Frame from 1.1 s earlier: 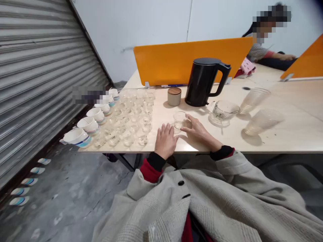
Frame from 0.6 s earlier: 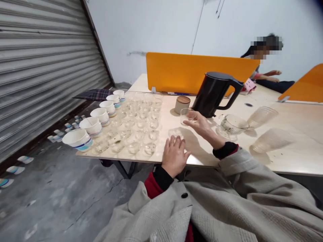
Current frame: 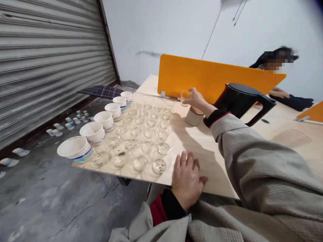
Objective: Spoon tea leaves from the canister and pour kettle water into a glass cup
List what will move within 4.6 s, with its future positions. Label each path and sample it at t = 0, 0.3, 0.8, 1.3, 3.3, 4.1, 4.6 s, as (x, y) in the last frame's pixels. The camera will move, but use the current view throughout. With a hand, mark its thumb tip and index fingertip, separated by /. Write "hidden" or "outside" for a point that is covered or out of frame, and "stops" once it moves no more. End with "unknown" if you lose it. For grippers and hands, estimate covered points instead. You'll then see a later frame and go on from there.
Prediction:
clear plastic cup: (186, 99) (181, 105) (180, 106) stops
right hand: (184, 103)/(187, 91) (181, 112)/(181, 100) (177, 115)/(179, 103) (176, 115)/(179, 103) (230, 97)/(235, 90) unknown

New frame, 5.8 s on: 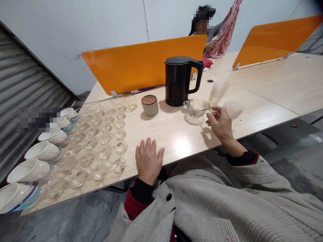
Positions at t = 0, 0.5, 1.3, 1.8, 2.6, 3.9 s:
clear plastic cup: hidden hidden (233, 109) (244, 94) (153, 124) (154, 124)
beige ceramic tea canister: (150, 107) (150, 107) (150, 107) (150, 107) (150, 107) (162, 97)
round wooden canister lid: (149, 99) (149, 99) (149, 99) (149, 99) (149, 99) (164, 87)

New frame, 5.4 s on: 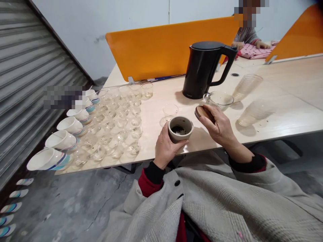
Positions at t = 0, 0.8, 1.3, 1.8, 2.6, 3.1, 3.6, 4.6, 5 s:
round wooden canister lid: (204, 114) (200, 124) stops
long thin metal spoon: (227, 103) (227, 103) (230, 101) (225, 103) (193, 122) (189, 125) (183, 124) (185, 123) (188, 120)
right hand: (199, 118)/(200, 106) (207, 120)/(212, 109) (228, 103)/(238, 105) (230, 97)/(231, 100) (200, 129)/(193, 131) (193, 125)/(189, 131) (189, 126)/(187, 131) (188, 126)/(184, 131) (192, 122)/(190, 128)

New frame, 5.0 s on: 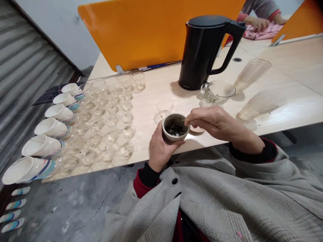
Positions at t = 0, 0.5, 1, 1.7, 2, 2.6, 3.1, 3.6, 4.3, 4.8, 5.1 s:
long thin metal spoon: (184, 122) (180, 126) (182, 136) (197, 103) (186, 95) (187, 96) (181, 101) (185, 98) (225, 96) (229, 98) (229, 98)
right hand: (189, 123)/(186, 129) (185, 127)/(181, 133) (190, 134)/(187, 143) (222, 92)/(215, 100) (200, 92)/(194, 98) (200, 91)/(195, 96) (191, 97)/(187, 101) (197, 93)/(193, 98) (237, 90)/(236, 92) (223, 116)/(233, 106) (187, 131)/(187, 115)

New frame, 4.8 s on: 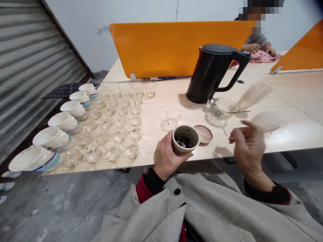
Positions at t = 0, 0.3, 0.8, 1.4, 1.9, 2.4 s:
beige ceramic tea canister: (185, 141) (183, 140) (181, 140) (178, 143) (195, 133) (175, 94)
round wooden canister lid: (203, 134) (201, 134) (197, 133) (180, 138) (205, 127) (177, 83)
right hand: (229, 130)/(238, 121) (192, 140)/(193, 125) (189, 140)/(186, 119) (173, 148)/(168, 128) (192, 133)/(191, 108) (171, 92)/(172, 79)

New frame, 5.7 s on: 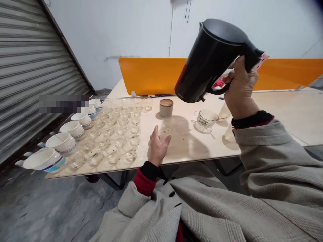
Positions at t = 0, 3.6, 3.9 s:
black electric kettle: (209, 62) (202, 131) (203, 131)
left hand: (170, 135)/(158, 125) (187, 136)/(192, 135) (186, 135)/(190, 134)
right hand: (238, 59)/(238, 65) (194, 94)/(201, 101) (191, 91)/(197, 94)

